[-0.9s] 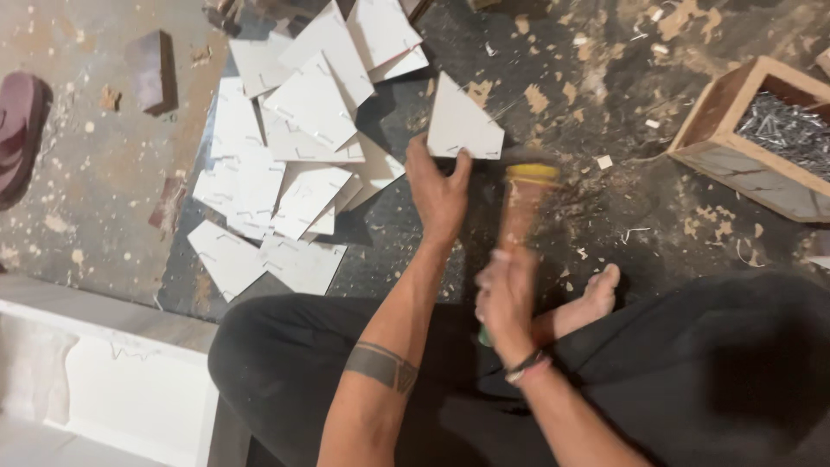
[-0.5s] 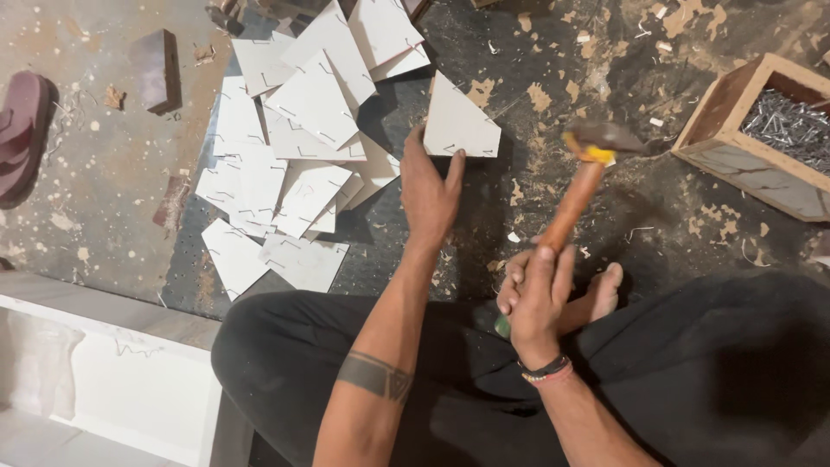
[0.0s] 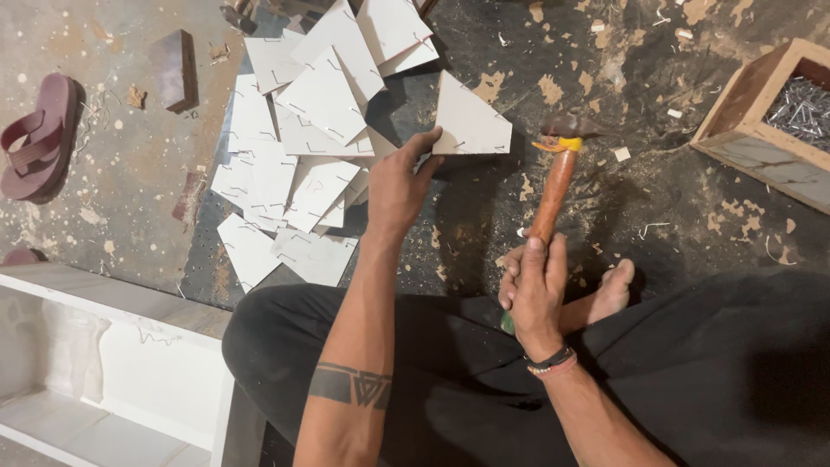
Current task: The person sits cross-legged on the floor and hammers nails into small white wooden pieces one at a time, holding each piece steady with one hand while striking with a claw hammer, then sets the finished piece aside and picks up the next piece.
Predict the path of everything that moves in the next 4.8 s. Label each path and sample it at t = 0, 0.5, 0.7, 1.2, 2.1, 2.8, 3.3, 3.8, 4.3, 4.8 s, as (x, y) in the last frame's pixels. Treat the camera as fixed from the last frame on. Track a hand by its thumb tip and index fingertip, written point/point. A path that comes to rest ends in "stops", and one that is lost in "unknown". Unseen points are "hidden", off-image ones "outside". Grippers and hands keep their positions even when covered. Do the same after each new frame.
claw hammer with wooden handle: (550, 208) (530, 213) (525, 230) (514, 232) (532, 221) (575, 228) (503, 222) (520, 214) (548, 216) (594, 223)
white trapezoid-faced wooden piece: (468, 122) (473, 129) (477, 135) (476, 137) (476, 133) (478, 134) (475, 133) (471, 131) stops
left hand: (442, 156)/(436, 129) (453, 168)/(445, 152) (456, 175)/(450, 159) (457, 183)/(455, 166) (460, 174)/(444, 137) (461, 174)/(452, 155) (465, 174)/(454, 155) (461, 171)/(449, 156) (454, 153)/(447, 143) (460, 163)/(450, 153)
right hand: (535, 240)/(523, 238) (524, 246)/(511, 247) (524, 259)/(510, 254) (510, 261)/(504, 268) (536, 248)/(518, 249) (552, 247)/(536, 242) (506, 245)/(512, 244) (519, 246)/(516, 249) (544, 237)/(533, 245) (559, 251)/(548, 248)

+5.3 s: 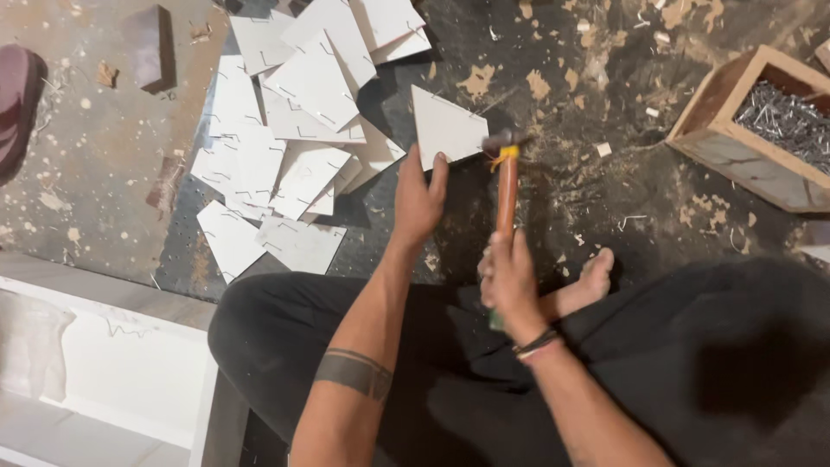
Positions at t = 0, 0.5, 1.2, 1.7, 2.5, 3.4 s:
claw hammer with wooden handle: (506, 211) (557, 188) (504, 209) (516, 194) (553, 190) (548, 196)
white trapezoid-faced wooden piece: (446, 131) (450, 133) (439, 135) (444, 137) (462, 141) (506, 187)
left hand: (445, 158)/(434, 147) (443, 158)/(434, 150) (437, 160)/(428, 147) (439, 165)/(427, 149) (451, 164)/(446, 155) (495, 183)/(470, 147)
right hand: (501, 233)/(493, 244) (532, 228)/(521, 235) (502, 234)/(501, 240) (513, 226)/(512, 228) (539, 204)/(536, 213) (506, 208)/(504, 194)

